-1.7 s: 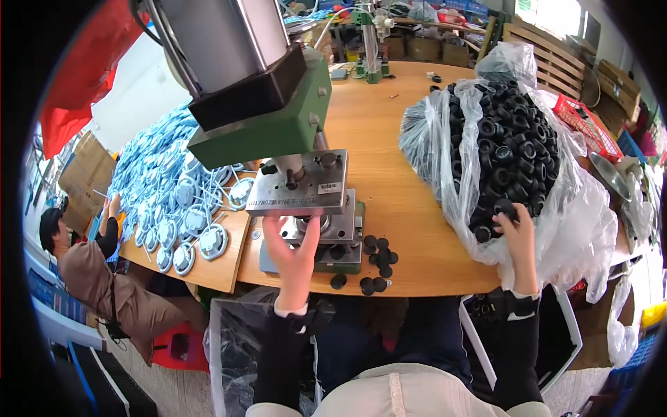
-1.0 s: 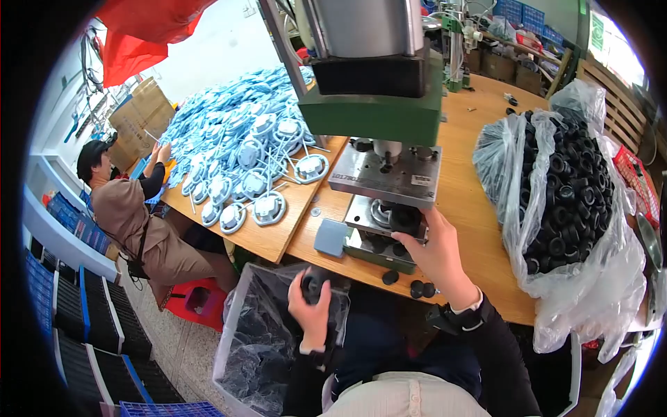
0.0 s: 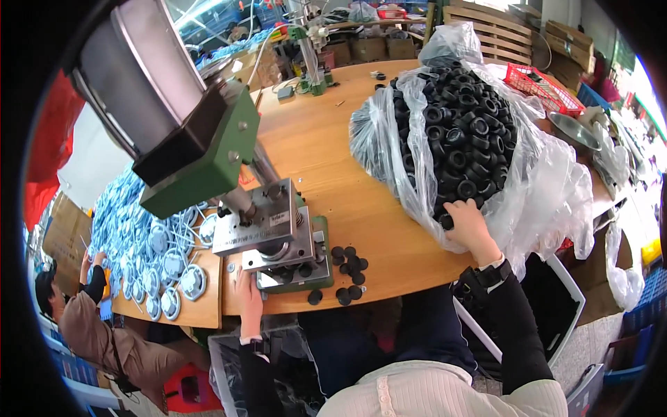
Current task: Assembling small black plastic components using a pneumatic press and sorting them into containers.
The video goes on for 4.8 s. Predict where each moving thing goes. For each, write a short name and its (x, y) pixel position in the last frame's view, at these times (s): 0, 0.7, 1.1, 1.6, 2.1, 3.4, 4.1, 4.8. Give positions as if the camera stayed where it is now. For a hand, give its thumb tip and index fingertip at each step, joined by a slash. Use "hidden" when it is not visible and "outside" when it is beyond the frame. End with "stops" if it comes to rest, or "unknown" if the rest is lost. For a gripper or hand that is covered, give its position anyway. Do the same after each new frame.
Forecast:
black plastic wheel: (272, 249) (280, 239) (262, 347) hidden hidden hidden hidden hidden
black plastic wheel: hidden (457, 207) (318, 238) (301, 225) (288, 246) hidden (274, 364) hidden
black plastic wheel: hidden hidden hidden hidden hidden hidden (327, 235) (298, 241)
left hand: (248, 281)/(248, 269) (288, 230)/(274, 230) (268, 339)/(255, 339) (257, 320)/(246, 312) (263, 283)/(256, 268) (266, 321)/(252, 322) (279, 359)/(272, 356) (263, 278)/(251, 267)
right hand: (447, 225)/(449, 207) (452, 217)/(452, 212) (296, 263)/(296, 231) (273, 254)/(272, 220) outside (465, 217)/(471, 209) (317, 247)/(306, 230) (275, 260)/(285, 240)

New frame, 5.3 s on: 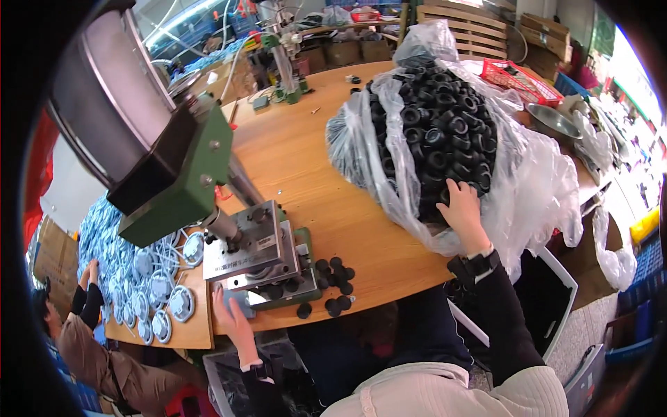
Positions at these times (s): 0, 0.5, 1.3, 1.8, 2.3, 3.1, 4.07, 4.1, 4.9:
black plastic wheel: hidden (440, 216) (256, 265) (255, 272) (255, 272) (255, 363) hidden hidden hidden
black plastic wheel: hidden hidden hidden hidden (438, 209) (285, 256) (256, 279) (256, 279) (258, 260)
left hand: (230, 301)/(221, 289) (235, 252)/(221, 248) (284, 393)/(273, 398) (241, 307)/(239, 293) (238, 297)/(215, 284) (260, 355)/(245, 353) (234, 303)/(228, 290) (233, 305)/(226, 291) (267, 251)/(248, 252)
right hand: (438, 203)/(446, 188) (429, 222)/(447, 198) (251, 273)/(249, 245) (338, 265)/(341, 235) (437, 226)/(438, 205) (272, 280)/(270, 249) (429, 191)/(433, 179) (431, 193)/(435, 183) (310, 278)/(309, 239)

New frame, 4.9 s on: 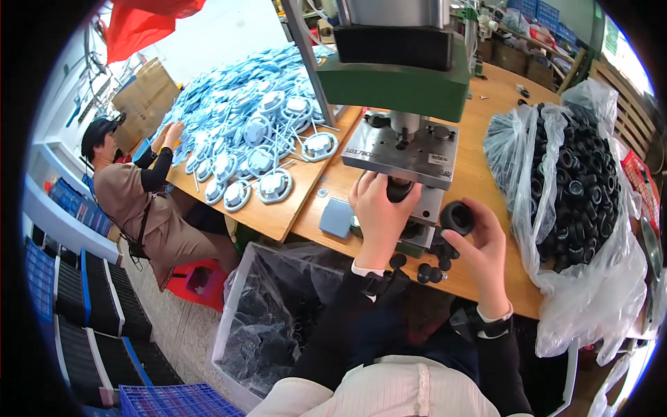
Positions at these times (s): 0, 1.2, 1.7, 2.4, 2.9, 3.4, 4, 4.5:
black plastic wheel: (456, 218) (403, 191) (403, 191) (380, 216) (300, 328) hidden hidden hidden
black plastic wheel: hidden hidden hidden (467, 220) (419, 202) (403, 192) (404, 198) (404, 198)
left hand: (419, 187)/(399, 176) (346, 213)/(353, 201) (390, 209)/(367, 181) (398, 215)/(376, 196) (312, 329)/(295, 326) (348, 225)/(346, 209) (347, 213)/(346, 201) (329, 206)/(325, 190)
right hand: (450, 234)/(468, 201) (511, 235)/(525, 219) (557, 226)/(564, 208) (463, 238)/(483, 201) (404, 218)/(419, 186) (393, 199)/(409, 178) (437, 234)/(465, 205) (541, 243)/(547, 233)

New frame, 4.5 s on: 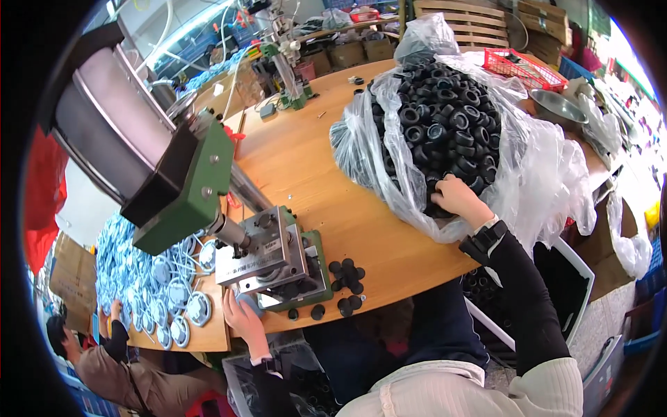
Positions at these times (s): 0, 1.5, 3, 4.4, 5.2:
black plastic wheel: (268, 276) outside hidden hidden hidden
black plastic wheel: hidden (276, 262) (251, 269) hidden hidden
black plastic wheel: hidden hidden (447, 183) (280, 237) (272, 247)
left hand: (242, 301)/(231, 291) (320, 408)/(315, 413) (268, 250)/(257, 251) (250, 298)/(239, 287) (277, 251)/(257, 250)
right hand: (437, 200)/(438, 188) (274, 276)/(275, 249) (437, 199)/(438, 178) (433, 178)/(434, 159) (461, 160)/(460, 143)

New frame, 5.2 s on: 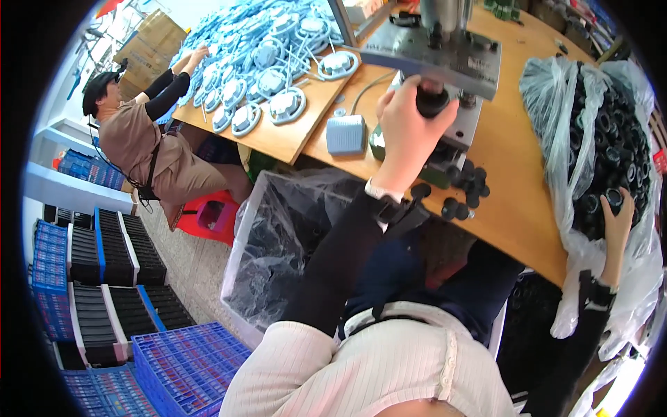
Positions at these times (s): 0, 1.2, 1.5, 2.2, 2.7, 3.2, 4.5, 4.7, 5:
black plastic wheel: (613, 199) (423, 112) (423, 112) (421, 108) (394, 111) (309, 260) hidden hidden hidden
black plastic wheel: hidden hidden hidden hidden (596, 164) (453, 115) (418, 113) stops
left hand: (449, 107)/(427, 89) (355, 142)/(356, 125) (351, 139)/(350, 123) (407, 95)/(392, 72) (414, 116)/(398, 99) (320, 254)/(311, 253) (417, 122)/(401, 93) (427, 88)/(409, 71) (437, 108)/(417, 92)
right hand: (607, 198)/(617, 186) (434, 150)/(461, 119) (401, 275)/(392, 257) (598, 189)/(609, 195) (590, 172)/(600, 157) (443, 129)/(462, 101) (601, 222)/(613, 207) (589, 227)/(598, 211) (618, 213)/(624, 200)

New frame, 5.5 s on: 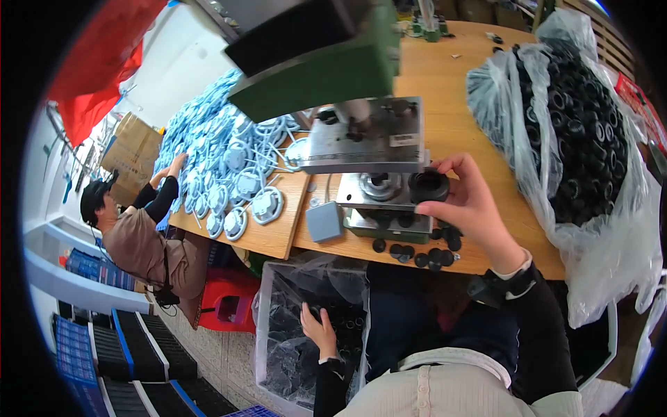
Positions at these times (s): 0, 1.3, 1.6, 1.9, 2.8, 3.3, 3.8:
black plastic wheel: (428, 187) (364, 192) (359, 182) (347, 184) hidden hidden hidden
black plastic wheel: hidden (551, 149) (556, 141) (547, 175) (394, 179) (394, 181) (381, 174)
left hand: (322, 312)/(309, 306) (326, 221)/(308, 199) (373, 167)/(351, 152) (374, 174)/(360, 164) (324, 257)/(312, 246) (339, 220)/(329, 203) (400, 171)/(375, 148)
right hand: (423, 206)/(437, 170) (558, 158)/(559, 141) (558, 153)/(566, 126) (564, 191)/(552, 151) (382, 199)/(389, 167) (569, 187)/(573, 170) (577, 183)/(583, 178)

